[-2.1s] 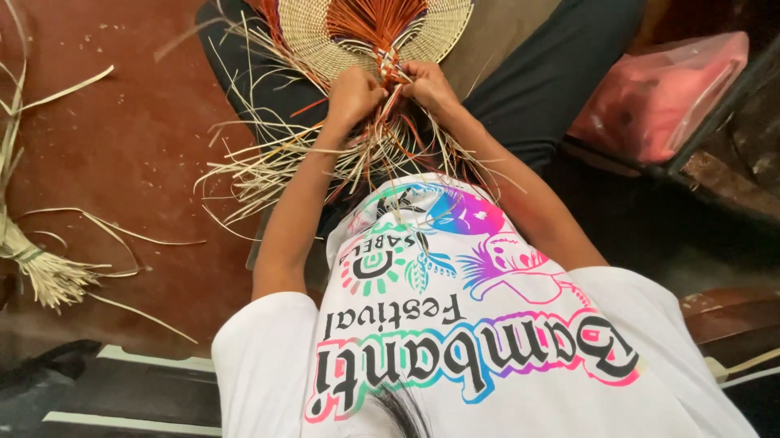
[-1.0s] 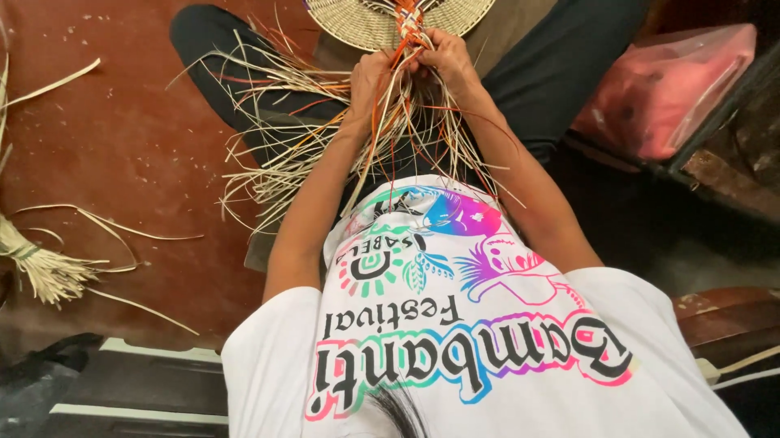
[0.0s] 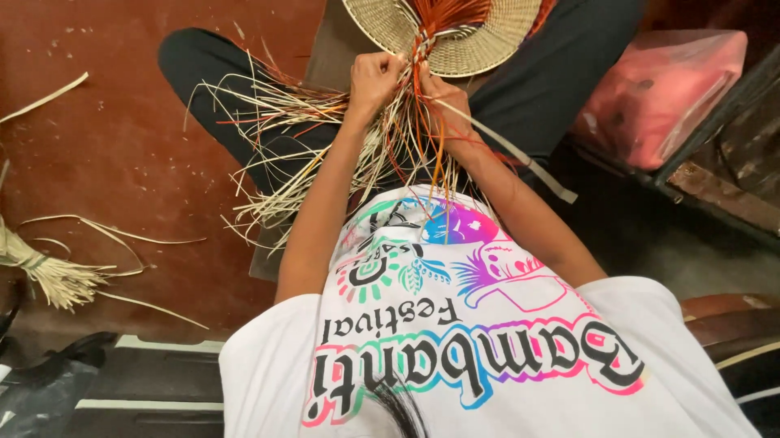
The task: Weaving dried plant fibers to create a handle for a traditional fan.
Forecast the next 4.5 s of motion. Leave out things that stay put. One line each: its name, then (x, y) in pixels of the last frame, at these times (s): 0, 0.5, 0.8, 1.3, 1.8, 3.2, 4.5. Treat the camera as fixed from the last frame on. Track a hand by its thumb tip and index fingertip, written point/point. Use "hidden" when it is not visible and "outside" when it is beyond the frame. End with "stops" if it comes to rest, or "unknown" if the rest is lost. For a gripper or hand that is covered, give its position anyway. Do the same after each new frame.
woven cream and orange fan with loose handle fibers: (441, 19) (437, 18) (433, 14) (430, 12) (426, 14) (445, 27) outside
left hand: (400, 56)/(398, 76) (402, 69)/(397, 71) (396, 69)/(392, 70) (397, 72)/(397, 66) (394, 74)/(394, 70) (404, 82)/(403, 76) (378, 47)/(374, 51)
right hand: (424, 95)/(424, 61) (421, 91)/(422, 58) (421, 93)/(418, 56) (421, 94)/(420, 55) (424, 96)/(420, 57) (418, 120)/(415, 80) outside

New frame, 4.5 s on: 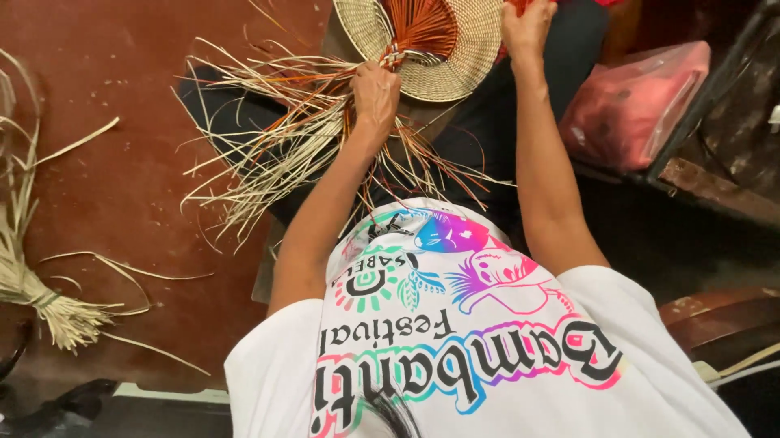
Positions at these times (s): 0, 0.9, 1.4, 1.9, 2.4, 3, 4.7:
woven cream and orange fan with loose handle fibers: (423, 32) outside outside outside outside outside hidden
left hand: (372, 79)/(369, 82) (390, 9)/outside (373, 19)/outside (325, 36)/(357, 58) (274, 40)/(309, 38) (212, 16)/outside unknown

